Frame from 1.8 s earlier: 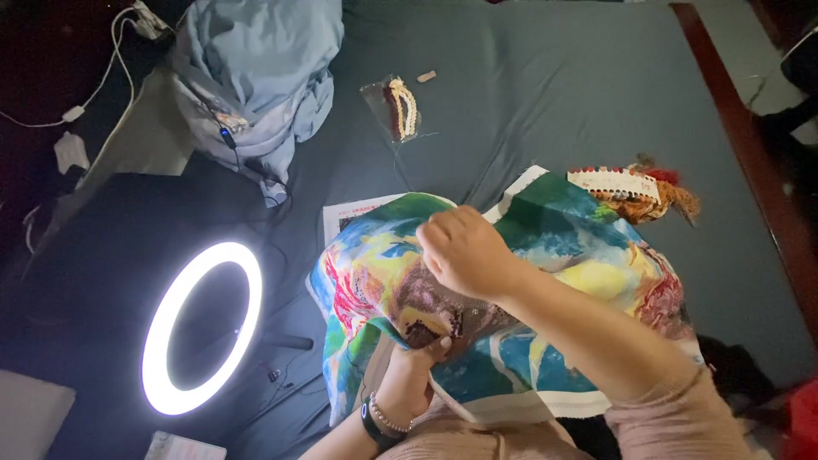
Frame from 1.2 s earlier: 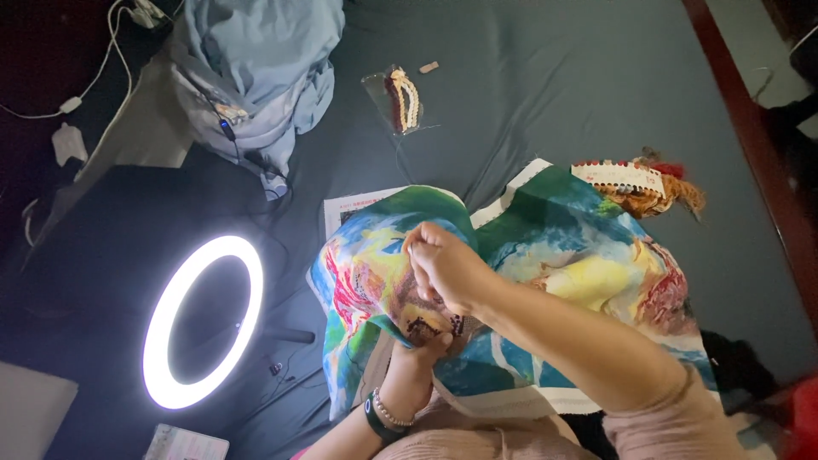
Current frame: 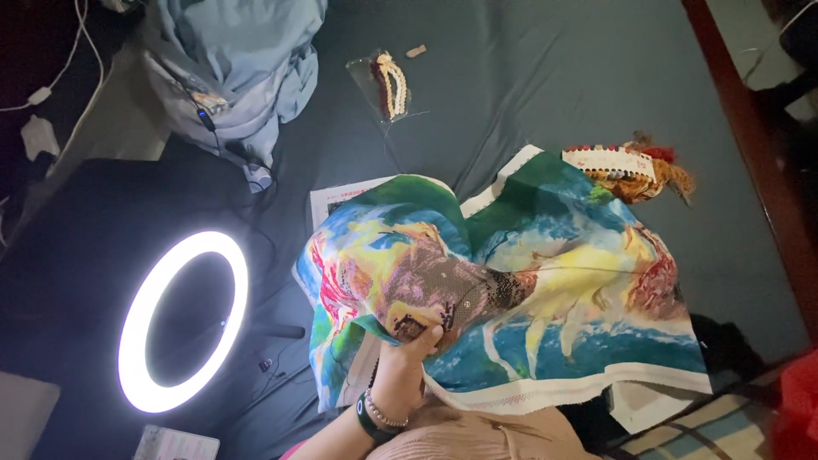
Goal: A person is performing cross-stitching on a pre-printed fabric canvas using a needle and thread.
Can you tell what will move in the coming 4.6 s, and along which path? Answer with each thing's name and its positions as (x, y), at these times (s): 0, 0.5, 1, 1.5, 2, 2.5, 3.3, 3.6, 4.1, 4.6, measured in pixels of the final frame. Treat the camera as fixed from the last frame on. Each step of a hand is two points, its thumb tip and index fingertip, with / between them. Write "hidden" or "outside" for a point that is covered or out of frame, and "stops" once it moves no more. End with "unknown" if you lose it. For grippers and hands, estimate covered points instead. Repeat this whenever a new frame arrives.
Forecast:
printed cross-stitch canvas: (488, 284) (493, 282) (490, 286) (494, 288) (493, 289) (492, 289) (496, 288) (497, 288) (503, 285) (505, 284)
left hand: (440, 326)/(431, 306) (422, 321)/(423, 308) (435, 338)/(432, 308) (438, 334)/(441, 309) (444, 332)/(460, 329) (441, 335)/(450, 319) (438, 333)/(437, 320) (441, 334)/(443, 314) (450, 321)/(452, 329) (453, 323)/(447, 339)

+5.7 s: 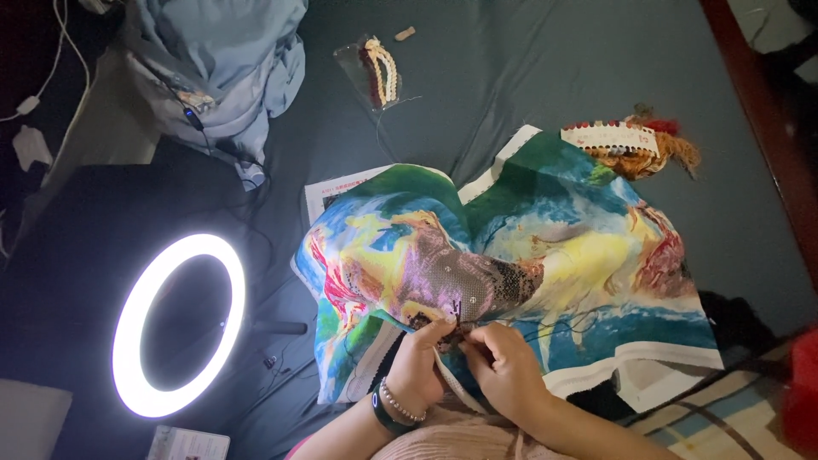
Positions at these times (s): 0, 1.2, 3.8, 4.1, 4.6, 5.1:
needle with dark thread: (461, 335) (456, 339) hidden (536, 287) (453, 330) (468, 336)
left hand: (452, 321)/(460, 327) (451, 316)/(450, 326) (441, 310)/(439, 289) (439, 321)/(438, 307) (449, 325)/(440, 322) (453, 332)/(443, 324)
right hand: (467, 346)/(468, 346) (458, 346)/(463, 344) (773, 262)/(775, 249) (559, 289)/(555, 281) (460, 385)/(459, 367) (482, 347)/(475, 331)

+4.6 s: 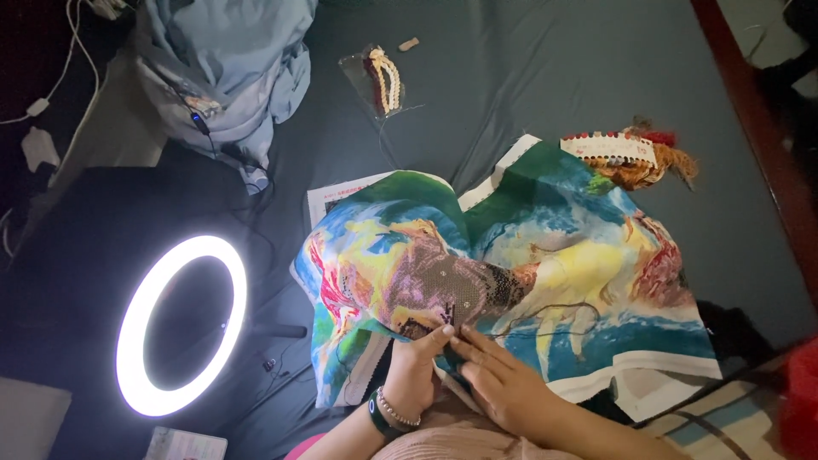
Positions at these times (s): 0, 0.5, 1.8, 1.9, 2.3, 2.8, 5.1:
left hand: (451, 327)/(442, 324) (455, 333)/(445, 326) (453, 329)/(434, 300) (451, 329)/(438, 302) (452, 329)/(448, 307) (454, 328)/(454, 308) (448, 326)/(437, 319)
right hand: (461, 387)/(460, 369) (483, 349)/(477, 333) (471, 338)/(471, 337) (472, 335)/(472, 333) (473, 328)/(473, 327) (472, 326)/(468, 323) (776, 252)/(812, 226)

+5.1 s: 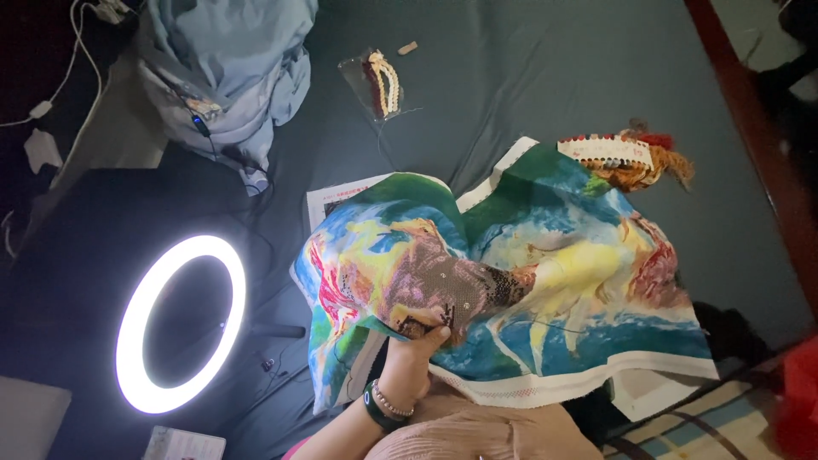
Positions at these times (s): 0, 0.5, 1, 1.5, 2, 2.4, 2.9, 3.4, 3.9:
left hand: (445, 328)/(434, 322) (444, 332)/(433, 307) (446, 333)/(435, 310) (445, 330)/(433, 304) (445, 329)/(435, 304) (445, 328)/(438, 308) (441, 330)/(444, 313) (444, 339)/(448, 320) (444, 340)/(449, 318)
right hand: (764, 255)/(798, 230) (469, 343)/(465, 328) (468, 348)/(463, 332) (468, 341)/(460, 334) (466, 342)/(460, 333) (466, 340)/(460, 332) stops

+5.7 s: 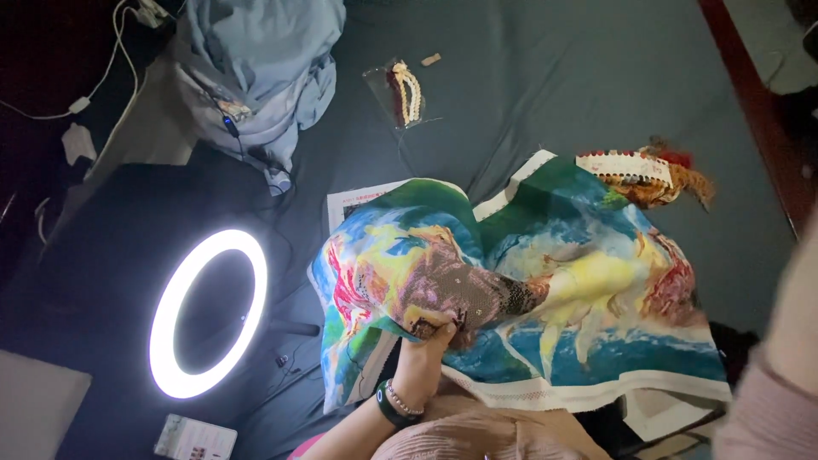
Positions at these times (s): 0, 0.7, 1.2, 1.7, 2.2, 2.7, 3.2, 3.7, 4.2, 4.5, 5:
needle with dark thread: hidden hidden (501, 308) (461, 336) (468, 333) (467, 332) (467, 332) (470, 332) (470, 331) (470, 329) (450, 316)
left hand: (450, 324)/(448, 320) (451, 340)/(450, 318) (454, 326)/(453, 321) (453, 328)/(453, 325) (454, 327)/(457, 319) (454, 326)/(455, 313) (456, 326)/(453, 311) (458, 325)/(454, 307) (458, 327)/(457, 305) (459, 326)/(458, 305) (457, 325)/(457, 316)

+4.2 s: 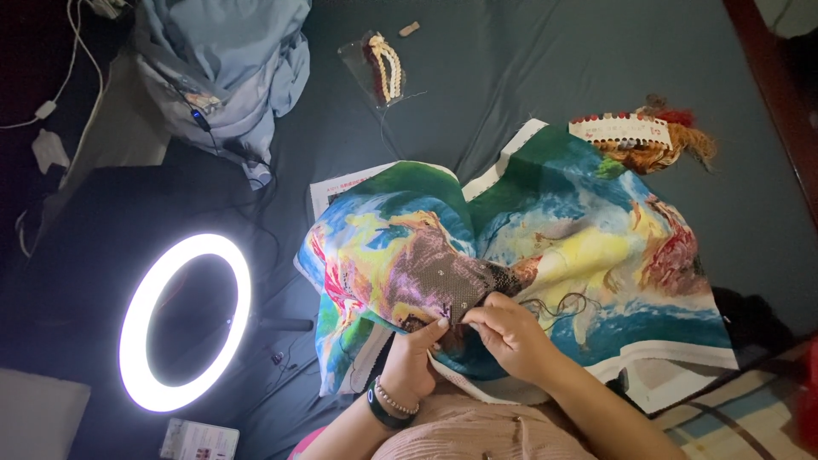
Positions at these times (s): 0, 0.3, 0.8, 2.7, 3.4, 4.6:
needle with dark thread: (460, 321) (460, 319) (436, 309) hidden (455, 331) (459, 321)
left hand: (446, 319)/(446, 294) (447, 318)/(447, 294) (444, 317)/(445, 308) (440, 325)/(443, 317) (440, 317)/(440, 312) (441, 317)/(431, 292)
right hand: (475, 323)/(463, 321) (473, 322)/(465, 321) (462, 324)/(439, 310) (793, 241)/(779, 213) (467, 343)/(462, 332) (469, 333)/(462, 321)

